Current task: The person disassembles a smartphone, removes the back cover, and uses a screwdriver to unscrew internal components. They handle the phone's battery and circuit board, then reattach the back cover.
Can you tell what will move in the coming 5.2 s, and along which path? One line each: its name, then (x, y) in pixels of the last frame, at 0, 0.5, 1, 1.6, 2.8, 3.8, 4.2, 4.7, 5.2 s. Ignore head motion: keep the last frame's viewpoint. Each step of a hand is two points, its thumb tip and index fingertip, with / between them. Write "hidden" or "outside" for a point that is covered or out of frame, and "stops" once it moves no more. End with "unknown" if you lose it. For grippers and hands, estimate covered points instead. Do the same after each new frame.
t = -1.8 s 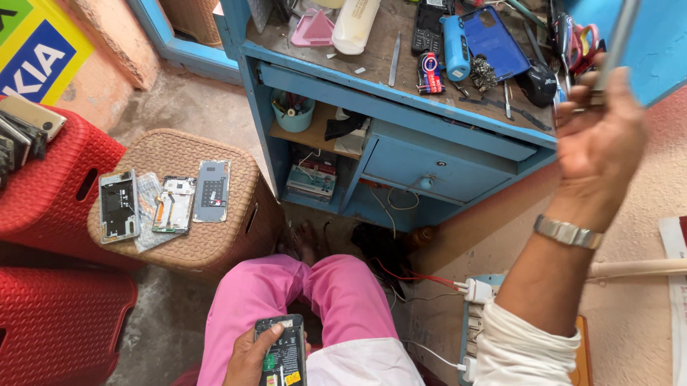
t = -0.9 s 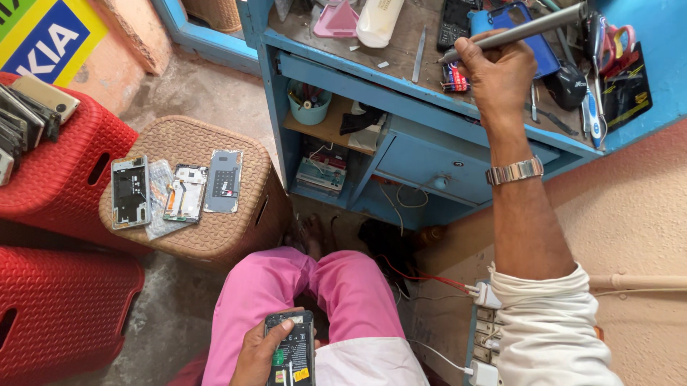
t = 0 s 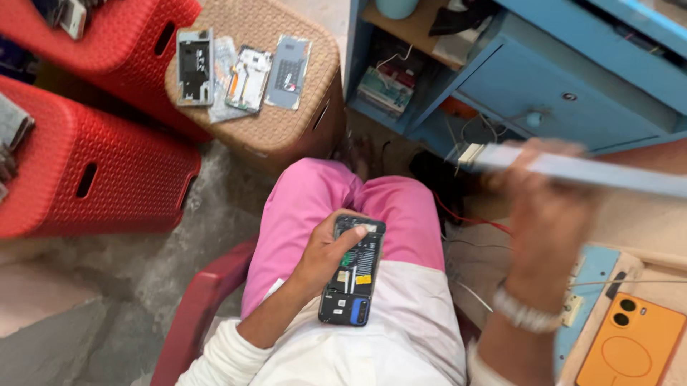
black smartphone with exposed internals: (352, 270) (352, 302) (352, 307) (351, 309) (351, 310) (349, 313) (348, 315) (348, 319) (347, 321)
silver pen-style screwdriver: (574, 170) (462, 283) (459, 293) (467, 298) (470, 308) (449, 302) (448, 308) (444, 312) (440, 311)
left hand: (362, 229)/(367, 223) (358, 258)/(369, 251) (363, 263)/(373, 255) (364, 264)/(374, 258) (364, 267)/(353, 218) (363, 271)/(337, 208) (362, 273)/(341, 210) (362, 278)/(345, 215) (362, 277)/(346, 217)
right hand: (523, 157)/(524, 162) (418, 272)/(424, 258) (411, 281)/(420, 265) (413, 283)/(423, 267) (407, 289)/(419, 273) (383, 287)/(395, 267) (380, 293)/(391, 269) (377, 296)/(385, 272) (374, 296)/(382, 273)

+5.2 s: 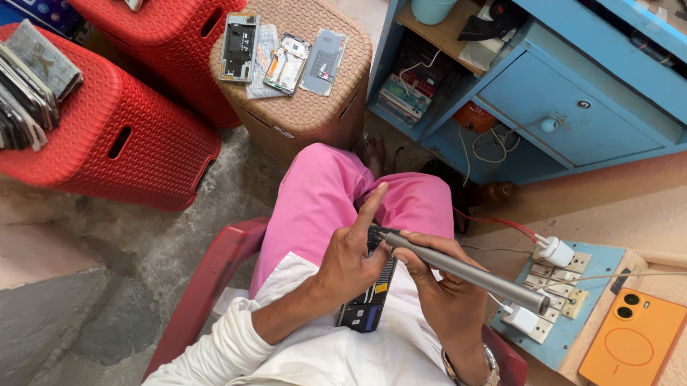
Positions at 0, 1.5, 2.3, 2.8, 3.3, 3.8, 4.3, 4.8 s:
black smartphone with exposed internals: (370, 282) (374, 278) (362, 262) (365, 258) (370, 254) (369, 270) (365, 272) (358, 272)
silver pen-style screwdriver: (466, 271) (468, 269) outside outside (523, 231) (474, 266) (471, 265) (475, 281)
left hand: (387, 244)/(378, 183) (391, 239)/(380, 186) (374, 225)/(376, 212) (374, 219)/(382, 214) (373, 217)/(383, 211) (376, 228)/(387, 222) (373, 230)/(384, 226) (371, 235)/(372, 197)
right hand: (402, 256)/(411, 234) (406, 252)/(415, 229) outside outside (468, 214)/(478, 202) (420, 249)/(431, 232) (416, 251)/(425, 234) (420, 257)/(432, 238)

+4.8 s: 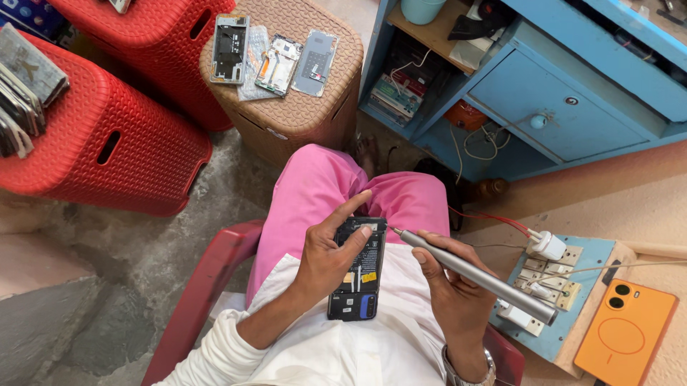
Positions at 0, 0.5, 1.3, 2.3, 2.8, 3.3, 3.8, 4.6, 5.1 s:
black smartphone with exposed internals: (359, 269) (358, 270) (362, 275) (359, 276) (359, 276) (358, 272) (354, 267) (352, 256) (364, 244)
silver pen-style screwdriver: (474, 274) (474, 273) (478, 279) (468, 283) (468, 280) (465, 277) (641, 192) outside outside
left hand: (370, 232)/(369, 195) (372, 234)/(369, 193) (377, 241)/(377, 200) (372, 240)/(366, 196) (370, 240)/(365, 198) (369, 236)/(362, 193) (359, 226)/(353, 200) (357, 222)/(366, 219) (364, 210)/(373, 206)
right hand: (419, 252)/(431, 234) (417, 253)/(428, 232) (418, 257)/(429, 237) (410, 260)/(421, 239) (409, 258)/(419, 238) (407, 255)/(418, 234) (574, 153)/(591, 147) outside (625, 22)/(626, 28)

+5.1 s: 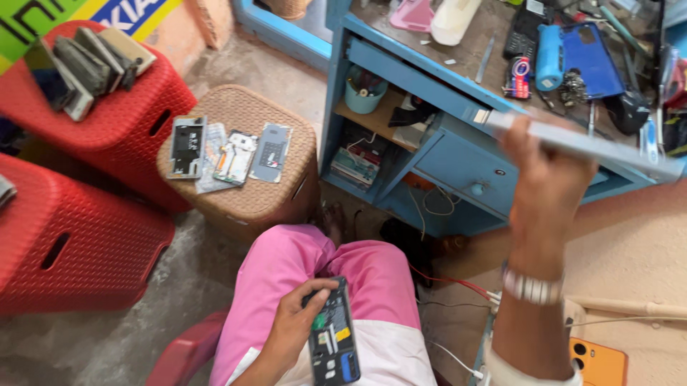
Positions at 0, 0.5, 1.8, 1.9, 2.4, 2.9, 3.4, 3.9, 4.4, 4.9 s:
black smartphone with exposed internals: (331, 331) (337, 350) (323, 361) (323, 361) (324, 359) (323, 361) (323, 363) (321, 367) stops
silver pen-style screwdriver: (582, 143) (425, 320) (420, 345) (421, 345) (421, 346) (420, 348) (426, 361) (412, 361) (404, 371) (401, 372)
left hand: (327, 294)/(336, 289) (336, 313)/(344, 296) (331, 327)/(337, 317) (330, 327)/(336, 316) (327, 324)/(334, 316) (328, 325)/(335, 318) (331, 333)/(337, 324) (332, 342)/(338, 329) (330, 346)/(334, 333) (328, 345)/(332, 333)
right hand: (515, 130)/(517, 133) (391, 314)/(388, 300) (372, 337)/(375, 318) (373, 336)/(375, 317) (374, 336)/(377, 319) (369, 339)/(373, 321) (371, 344)/(375, 324) (359, 348)/(365, 326) (350, 355)/(357, 331) (348, 354)/(356, 331)

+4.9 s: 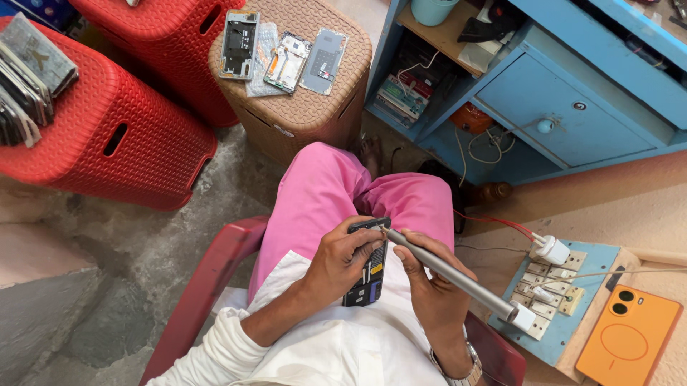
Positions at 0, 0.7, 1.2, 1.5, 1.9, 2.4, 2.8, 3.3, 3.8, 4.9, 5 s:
silver pen-style screwdriver: (451, 272) (451, 269) (452, 269) (456, 265) (461, 263) (460, 259) (469, 265) (449, 262) (445, 270) stops
left hand: (378, 244)/(384, 233) (378, 244)/(382, 233) (378, 243)/(383, 233) (378, 240)/(382, 230) (374, 237)/(378, 229) (374, 237)/(381, 228) (372, 235)/(376, 204) (366, 232)/(355, 185) (367, 232)/(363, 203) (365, 233)/(366, 217) (365, 235)/(366, 218)

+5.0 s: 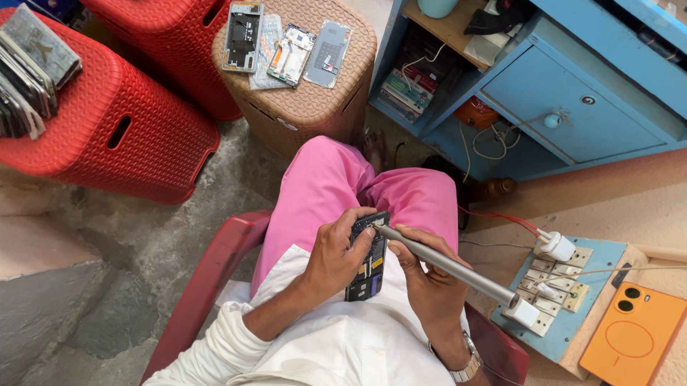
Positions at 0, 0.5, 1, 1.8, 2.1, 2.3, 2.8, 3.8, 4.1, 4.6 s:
black smartphone with exposed internals: (367, 257) (367, 257) (365, 258) (361, 251) (351, 235) (357, 223) (385, 252) (332, 225) (333, 224) (357, 209)
silver pen-style screwdriver: (448, 266) (447, 265) (443, 264) (530, 253) (477, 231) (422, 223) (450, 205) outside outside outside
left hand: (370, 229)/(372, 212) (370, 228)/(372, 212) (368, 229)/(370, 212) (357, 215)/(362, 208) (336, 196)/(341, 188) (332, 188)/(336, 179) (349, 237)/(362, 234) (315, 241)/(321, 224) (315, 242)/(321, 224) (345, 234)/(348, 192)
right hand: (394, 246)/(403, 228) (394, 248)/(404, 227) (391, 247)/(399, 228) (492, 232)/(487, 223) (449, 232)/(439, 229) (401, 241)/(397, 239) (430, 226)/(427, 224) outside outside (593, 44)/(589, 58)

